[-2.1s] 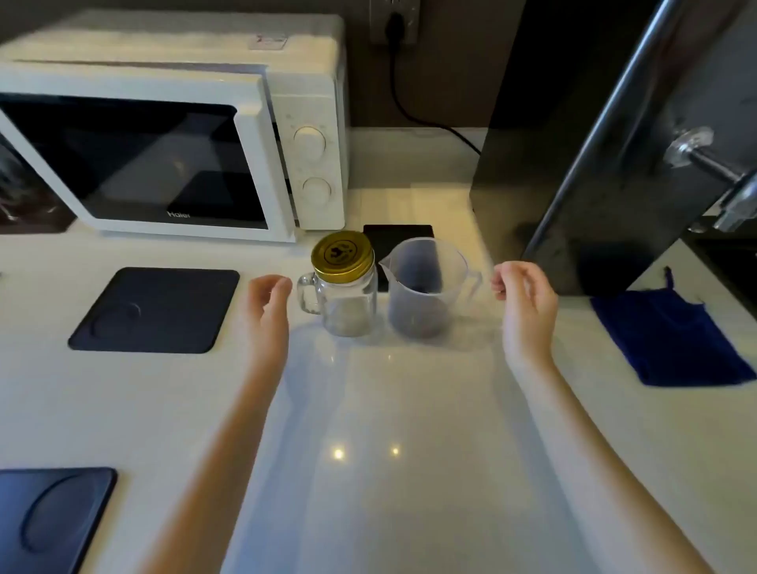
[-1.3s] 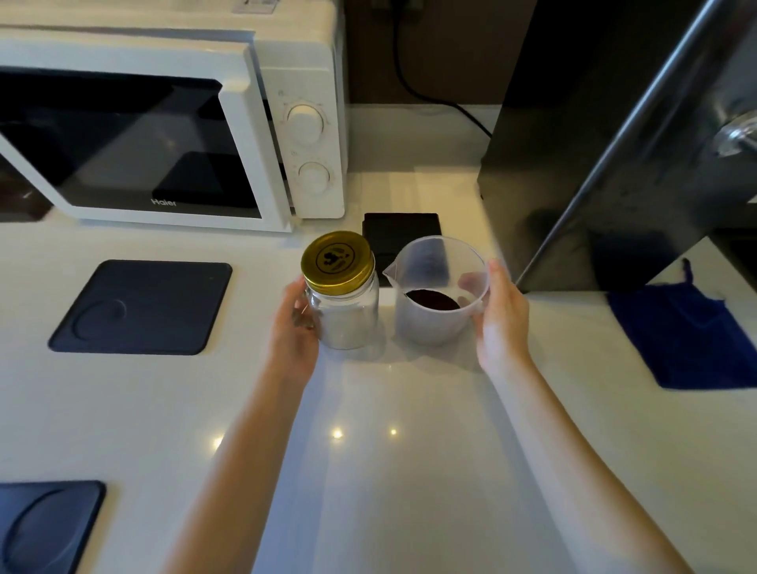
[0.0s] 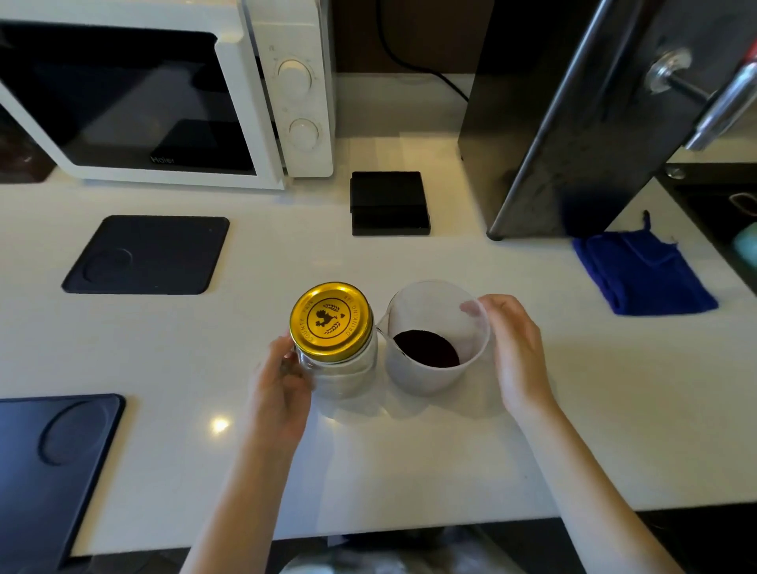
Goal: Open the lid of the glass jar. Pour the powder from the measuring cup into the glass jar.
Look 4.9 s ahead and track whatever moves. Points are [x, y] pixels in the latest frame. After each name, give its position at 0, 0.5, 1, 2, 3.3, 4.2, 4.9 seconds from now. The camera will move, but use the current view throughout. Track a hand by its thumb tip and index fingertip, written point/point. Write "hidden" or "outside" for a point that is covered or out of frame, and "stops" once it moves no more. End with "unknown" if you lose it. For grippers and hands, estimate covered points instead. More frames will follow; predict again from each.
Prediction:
clear glass jar with handle: [338, 359] [334, 358] [337, 347] [337, 346] [340, 347] [382, 332] [385, 325]
gold metal jar lid: [331, 320] [330, 318] [348, 244] [408, 289] [404, 288] hidden hidden
translucent plastic measuring cup: [434, 337] [439, 337] [439, 337] [439, 337] [437, 330] [463, 255] [446, 239]
left hand: [298, 332]/[315, 331] [288, 337]/[309, 337] [339, 383]/[302, 336] [339, 377]/[315, 345] [287, 325]/[302, 357] [358, 295]/[333, 349] [369, 284]/[336, 334]
right hand: [482, 303]/[467, 311] [325, 365]/[321, 270] [336, 279]/[320, 208] [406, 315]/[395, 258] [477, 305]/[480, 317] [473, 193]/[493, 210] [409, 199]/[432, 180]

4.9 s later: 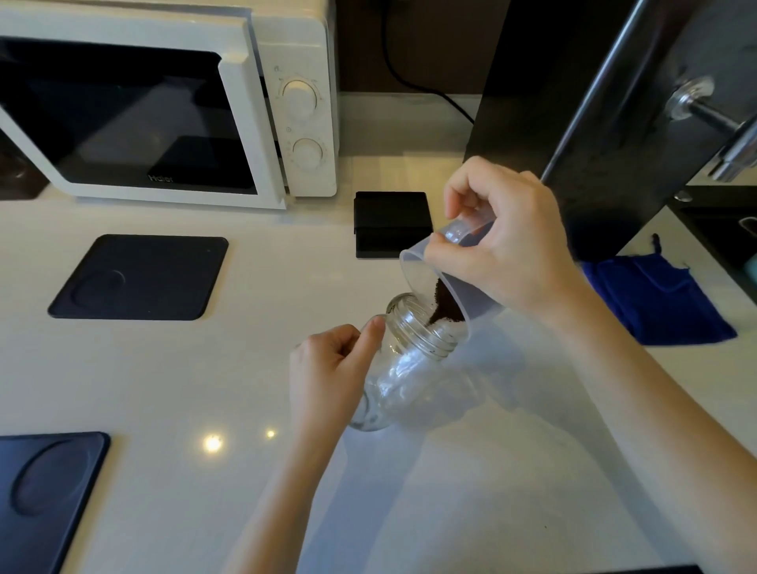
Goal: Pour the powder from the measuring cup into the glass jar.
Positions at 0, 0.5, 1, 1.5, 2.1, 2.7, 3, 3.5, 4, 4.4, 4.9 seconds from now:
translucent plastic measuring cup: [464, 273] [459, 270] [461, 269] [454, 265] [453, 262] [453, 260] [453, 256] [453, 256] [450, 254] [447, 252] [443, 252]
left hand: [378, 317]/[343, 373] [373, 317]/[337, 378] [368, 322]/[330, 376] [360, 322]/[329, 381] [360, 318]/[337, 377] [360, 320]/[338, 377] [362, 319]/[341, 377] [360, 321]/[341, 376] [360, 320]/[346, 381] stops
right hand: [425, 231]/[450, 212] [414, 233]/[436, 213] [403, 237]/[422, 214] [385, 242]/[400, 217] [381, 236]/[396, 211] [379, 240]/[394, 213] [376, 248]/[389, 218] [378, 247]/[387, 220] [374, 250]/[382, 226] [378, 254]/[384, 233] [371, 257]/[379, 239]

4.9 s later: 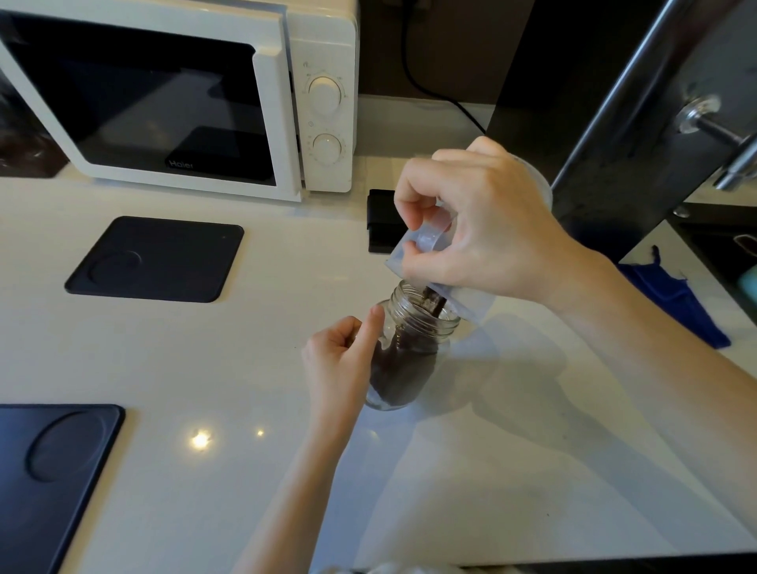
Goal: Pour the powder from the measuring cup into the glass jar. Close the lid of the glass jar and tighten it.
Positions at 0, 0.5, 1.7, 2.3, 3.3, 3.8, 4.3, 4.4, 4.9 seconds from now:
clear glass jar with handle: [407, 348] [409, 350] [409, 350] [387, 353] [369, 359] stops
gold metal jar lid: hidden hidden hidden [424, 304] [424, 304] [424, 304] [432, 289] [438, 276] [459, 278]
translucent plastic measuring cup: [467, 240] [467, 236] [472, 250] [483, 294] [475, 359] stops
left hand: [376, 307]/[363, 363] [379, 310]/[359, 362] [378, 313]/[359, 365] [342, 323]/[326, 364] [320, 332]/[335, 353] [350, 429]/[303, 359] [358, 430]/[311, 359] [358, 430]/[311, 359] [379, 404]/[336, 308]
right hand: [403, 240]/[413, 222] [401, 243]/[408, 231] [412, 235]/[421, 222] [525, 262]/[535, 268] [528, 323]/[526, 341] [435, 334]/[435, 272] [426, 315]/[427, 257] [429, 300]/[432, 242] [464, 326]/[430, 231]

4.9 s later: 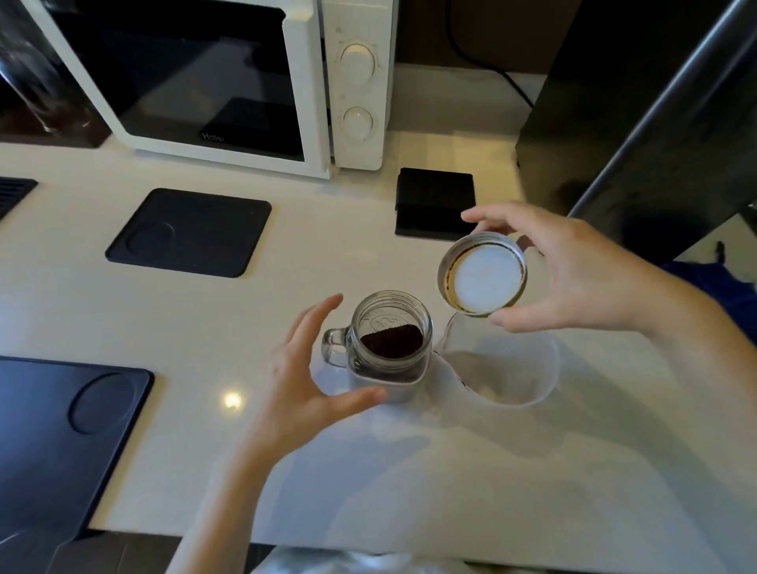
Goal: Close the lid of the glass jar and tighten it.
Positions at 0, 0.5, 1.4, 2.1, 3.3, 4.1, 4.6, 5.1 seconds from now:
clear glass jar with handle: [389, 347] [389, 344] [381, 356] [382, 357] [380, 353] [393, 238] [395, 231] [397, 230]
gold metal jar lid: [483, 273] [462, 294] [382, 327] [383, 329] [390, 322] [399, 195] [402, 190] [401, 188]
left hand: [390, 396]/[353, 294] [404, 389]/[374, 305] [403, 384]/[375, 307] [405, 385]/[374, 305] [397, 372]/[377, 306] [410, 236]/[384, 197] [411, 231]/[371, 185] [382, 345]/[365, 305]
right hand: [486, 323]/[457, 218] [467, 351]/[423, 235] [367, 372]/[355, 280] [381, 352]/[381, 291] [362, 366]/[384, 285] [375, 223]/[395, 167] [388, 214]/[414, 146] [569, 279]/[554, 281]

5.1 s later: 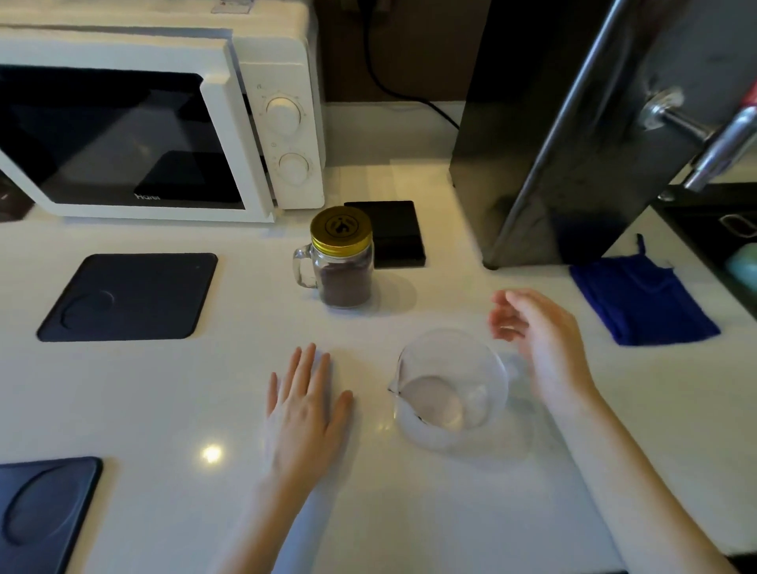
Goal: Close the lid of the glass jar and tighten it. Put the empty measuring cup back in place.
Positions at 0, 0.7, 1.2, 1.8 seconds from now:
translucent plastic measuring cup: [450, 389] [446, 387] [434, 272] [419, 260]
left hand: [344, 385]/[323, 345] [345, 400]/[324, 356] stops
right hand: [506, 296]/[492, 300] [484, 346]/[491, 357] [470, 243]/[474, 242] [452, 237]/[462, 241]

